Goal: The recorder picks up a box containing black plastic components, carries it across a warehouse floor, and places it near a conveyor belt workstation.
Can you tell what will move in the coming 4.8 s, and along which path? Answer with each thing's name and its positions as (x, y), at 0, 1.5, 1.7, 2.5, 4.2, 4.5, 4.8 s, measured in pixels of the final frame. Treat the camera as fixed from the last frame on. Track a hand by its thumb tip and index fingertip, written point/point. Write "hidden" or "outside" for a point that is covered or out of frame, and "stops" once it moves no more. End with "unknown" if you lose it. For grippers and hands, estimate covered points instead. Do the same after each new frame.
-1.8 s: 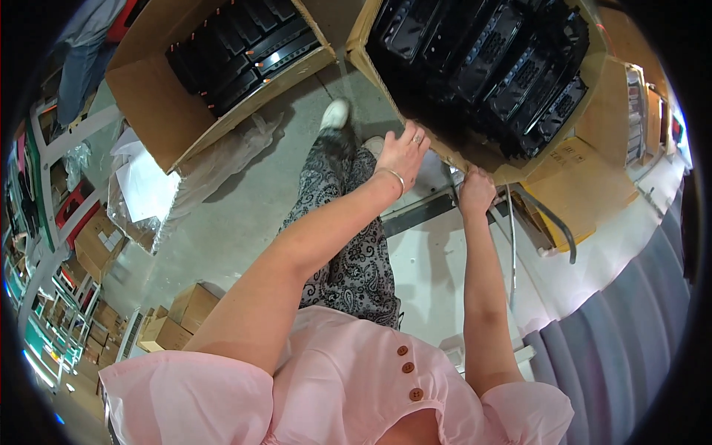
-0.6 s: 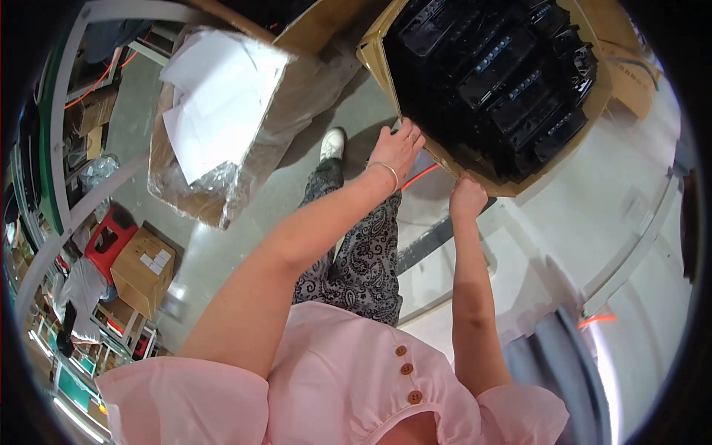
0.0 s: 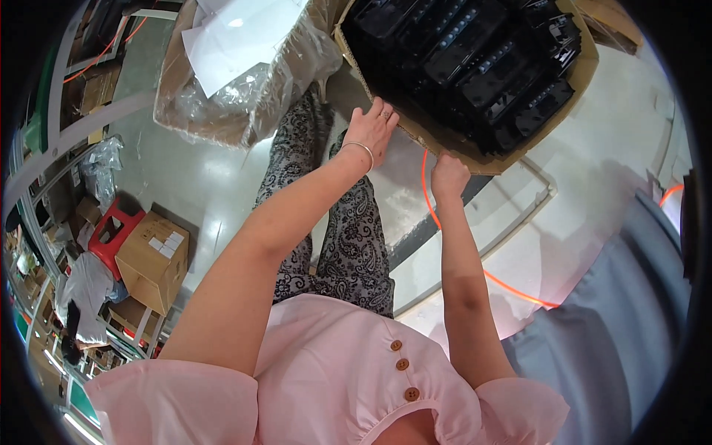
open cardboard box of black plastic parts: (465, 67) (294, 255) (283, 273) (260, 245) (230, 266) (210, 255) (207, 266)
long brown printed carton: hidden (228, 385) (228, 385) (273, 353) (275, 329) stops
left hand: (379, 143)/(389, 115) (247, 275)/(254, 264) (235, 278)/(243, 266) (254, 249)/(259, 245) (208, 276)/(208, 270) (202, 279)/(200, 272) (206, 288)/(203, 282)
right hand: (445, 163)/(444, 163) (293, 286)/(295, 284) (281, 288)/(282, 286) (273, 328)/(279, 322) (236, 291)/(237, 289) (231, 287)/(231, 284) (233, 294)/(234, 291)

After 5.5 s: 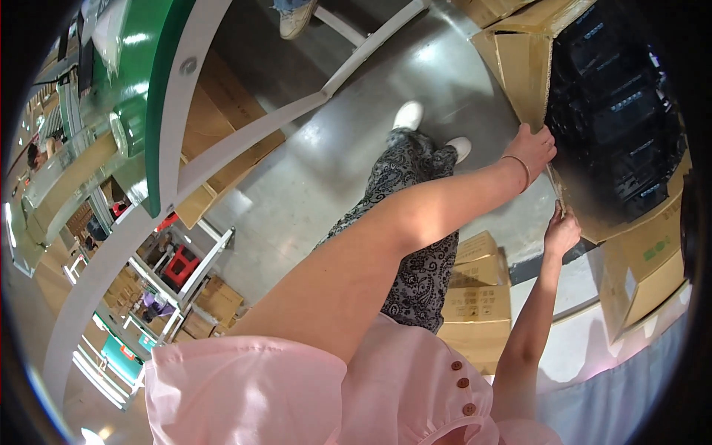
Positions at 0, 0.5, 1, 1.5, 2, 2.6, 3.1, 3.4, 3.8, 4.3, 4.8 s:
open cardboard box of black plastic parts: (601, 117) (551, 184) (457, 219) (360, 243) (304, 271) (270, 294) (254, 306) (245, 312) (238, 317) (233, 324) (235, 325)
left hand: (534, 161)/(544, 148) (458, 208)/(475, 195) (375, 233)/(385, 224) (313, 265)/(318, 256) (274, 283)/(277, 279) (250, 296)/(249, 292) (237, 308)/(238, 305) (232, 312)/(232, 310) (226, 316)/(226, 314) (222, 322)/(221, 320) (216, 324)/(218, 322)
right hand: (559, 204)/(566, 202) (492, 243)/(499, 242) (416, 263)/(424, 263) (352, 285)/(359, 285) (312, 302)/(314, 299) (279, 313)/(281, 309) (264, 322)/(265, 320) (256, 327)/(257, 324) (248, 330)/(248, 327) (241, 332)/(241, 330) (235, 333)/(236, 331)

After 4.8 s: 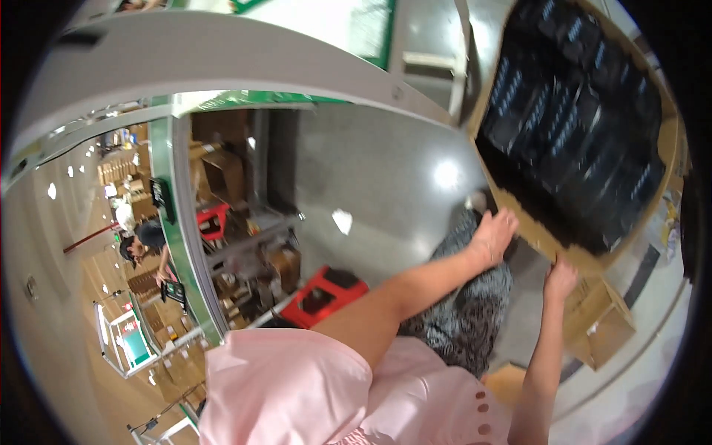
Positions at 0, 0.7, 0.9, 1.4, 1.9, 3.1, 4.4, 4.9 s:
open cardboard box of black plastic parts: (573, 133) (567, 143) (567, 160) (548, 157) (575, 142) (552, 159) (542, 124) (542, 124)
left hand: (497, 244)/(506, 219) (421, 233)/(442, 213) (404, 208)/(426, 191) (389, 135)/(418, 123) (446, 75)/(438, 70) (449, 159)/(432, 166) (572, 190)/(556, 209) (574, 176)/(544, 215)
right hand: (554, 264)/(556, 254) (489, 285)/(488, 284) (464, 280)/(465, 279) (426, 218)/(434, 218) (598, 180)/(591, 178) (644, 179)/(647, 191) (623, 146)/(620, 122) (593, 123)/(590, 107)

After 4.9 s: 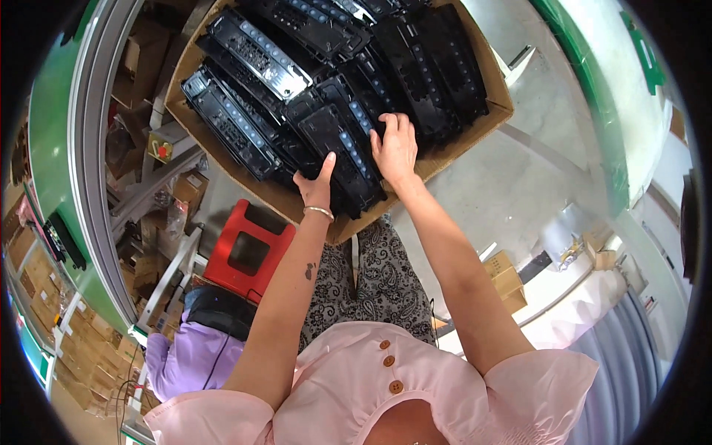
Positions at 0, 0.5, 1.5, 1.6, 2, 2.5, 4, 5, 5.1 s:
left hand: (331, 156)/(299, 169) (314, 161)/(316, 159) (323, 162)/(314, 147) (325, 165)/(315, 149) (315, 162)/(318, 156) (315, 159)/(316, 153) (333, 180)/(315, 158) (329, 178)/(328, 161) (327, 179)/(328, 162)
right hand: (379, 131)/(386, 119) (380, 131)/(382, 121) (350, 137)/(354, 128) (347, 133)/(352, 121) (347, 137)/(351, 124) (327, 120)/(337, 102) (384, 126)/(396, 113) (368, 124)/(383, 96) (365, 136)/(380, 100)

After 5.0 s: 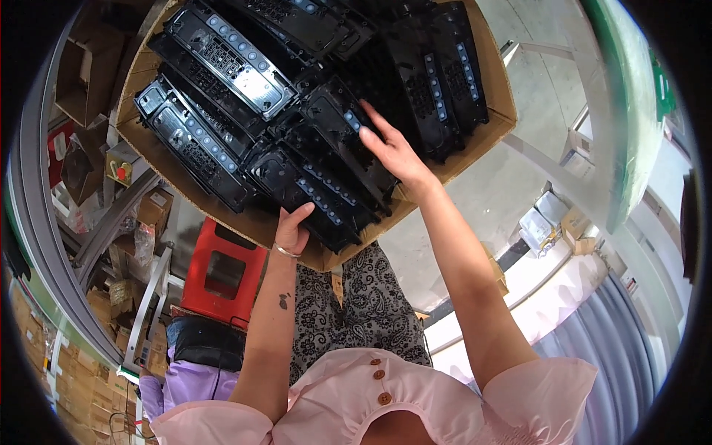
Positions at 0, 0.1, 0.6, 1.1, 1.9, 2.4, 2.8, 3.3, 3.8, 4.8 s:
stack of black plastic panels: (323, 167) (320, 169) (319, 162) (325, 172) (317, 220) hidden hidden hidden hidden hidden
second stack of black plastic panels: (443, 80) (443, 80) (443, 80) (443, 80) (443, 80) (443, 80) (443, 80) (443, 80) (443, 80) (400, 94)
left hand: (312, 206)/(306, 182) (310, 208)/(307, 183) (311, 202)/(306, 176) (295, 206)/(303, 182) (256, 241)/(276, 219) unknown
right hand: (359, 142)/(371, 103) (357, 157)/(368, 109) (349, 144)/(363, 95) (350, 158)/(350, 117) (363, 224)/(368, 162) unknown

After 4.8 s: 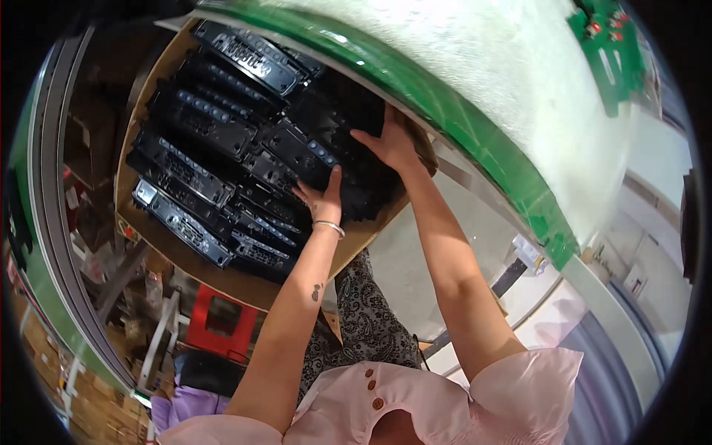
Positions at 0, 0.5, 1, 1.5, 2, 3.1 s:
second stack of black plastic panels: (339, 150) (338, 151) (335, 154) (325, 158) (323, 167) (335, 176)
left hand: (340, 171)/(296, 181) (340, 176)/(307, 172) (339, 181)/(294, 173) (307, 179)/(254, 196) (302, 187)/(283, 176) (311, 199)/(313, 191)
right hand: (355, 136)/(387, 104) (355, 131)/(374, 99) (356, 135)/(369, 98) (353, 130)/(364, 104) (349, 128)/(367, 111) (358, 145)/(376, 117)

